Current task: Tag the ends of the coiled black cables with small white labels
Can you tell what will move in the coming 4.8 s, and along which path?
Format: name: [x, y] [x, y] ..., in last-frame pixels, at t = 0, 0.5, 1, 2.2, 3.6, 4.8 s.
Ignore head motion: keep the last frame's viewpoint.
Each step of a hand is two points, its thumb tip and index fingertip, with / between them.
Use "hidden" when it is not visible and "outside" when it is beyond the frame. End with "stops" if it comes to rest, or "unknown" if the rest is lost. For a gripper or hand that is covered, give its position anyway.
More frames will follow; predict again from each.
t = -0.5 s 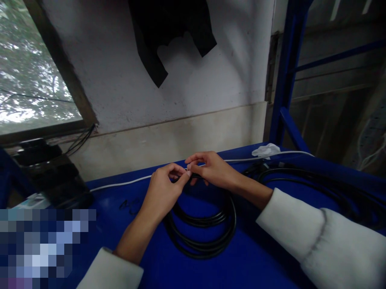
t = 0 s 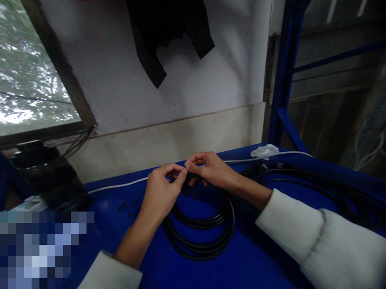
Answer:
coiled black cable: [198, 218] [198, 219] [198, 219] [199, 220] [202, 219] [203, 199]
left hand: [186, 171]/[189, 174] [186, 172]/[188, 176] [183, 169]/[183, 173] [189, 171]/[188, 170] [187, 173]/[179, 174] [184, 183]/[183, 171]
right hand: [187, 168]/[186, 169] [186, 169]/[184, 167] [184, 169]/[184, 166] [181, 170]/[185, 169] [183, 186]/[181, 180] [195, 173]/[193, 172]

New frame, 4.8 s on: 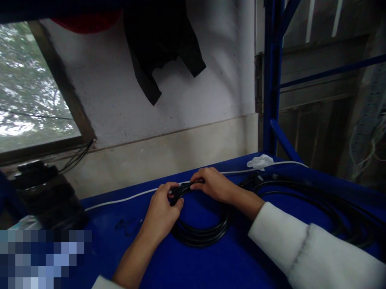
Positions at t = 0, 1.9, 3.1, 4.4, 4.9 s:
coiled black cable: [200, 214] [219, 201] [227, 194] [225, 194] [220, 191]
left hand: [180, 198]/[180, 185] [222, 257]/[195, 189] [233, 233]/[204, 187] [208, 193]/[201, 178] [185, 176]/[207, 190]

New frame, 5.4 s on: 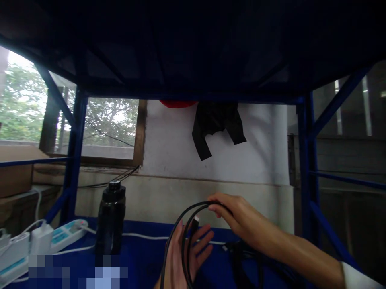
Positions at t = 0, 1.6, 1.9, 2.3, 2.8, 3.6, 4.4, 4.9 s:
coiled black cable: [208, 249] [217, 268] [226, 283] outside outside outside outside outside
left hand: [180, 217]/[196, 220] [193, 224]/[198, 236] [205, 233]/[209, 247] [223, 244]/[227, 265] [224, 243]/[221, 259] [235, 267]/[237, 265] [215, 253]/[213, 260] [214, 279]/[217, 273]
right hand: [211, 205]/[206, 208] outside [267, 287]/[265, 287] [224, 231]/[225, 266] [236, 224]/[224, 267] [228, 254]/[231, 278] [232, 247]/[226, 255] [224, 287]/outside

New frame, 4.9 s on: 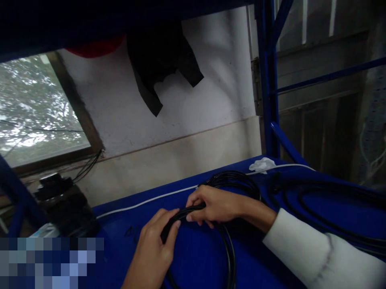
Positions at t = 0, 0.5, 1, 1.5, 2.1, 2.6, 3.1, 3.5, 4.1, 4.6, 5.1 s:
coiled black cable: [197, 253] [191, 241] [192, 246] [189, 252] [186, 260] [184, 267] [184, 270] [185, 269] [184, 265] [185, 269] [185, 269]
black twist tie: hidden hidden hidden hidden hidden hidden [128, 220] [126, 218] [149, 209] [167, 201] [173, 191]
left hand: [179, 219]/[184, 212] [147, 221]/[149, 216] [144, 226]/[147, 222] [141, 220]/[139, 224] [135, 219]/[134, 223] [132, 216]/[131, 216] [130, 215]/[128, 214] [125, 213]/[127, 207] [167, 192]/[174, 187] [170, 198]/[175, 195] [170, 197]/[173, 194]
right hand: [186, 221]/[192, 221] [186, 217]/[185, 220] [188, 223]/[192, 218] [187, 218]/[189, 217] [168, 244]/[182, 220] [165, 241]/[180, 221] [165, 240]/[180, 221] [166, 240]/[180, 221] [165, 239]/[182, 221] [169, 206]/[170, 207] [175, 186]/[180, 196]

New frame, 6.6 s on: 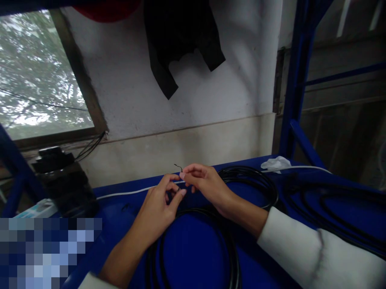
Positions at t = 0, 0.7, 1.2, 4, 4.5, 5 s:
coiled black cable: [192, 255] [188, 222] [187, 210] hidden hidden [184, 204]
black twist tie: [180, 170] [177, 186] [180, 188] hidden hidden hidden
left hand: [185, 191]/[184, 180] [185, 207]/[186, 204] [176, 198]/[183, 196] unknown
right hand: [179, 175]/[181, 175] [180, 188]/[179, 191] [182, 186]/[184, 192] unknown

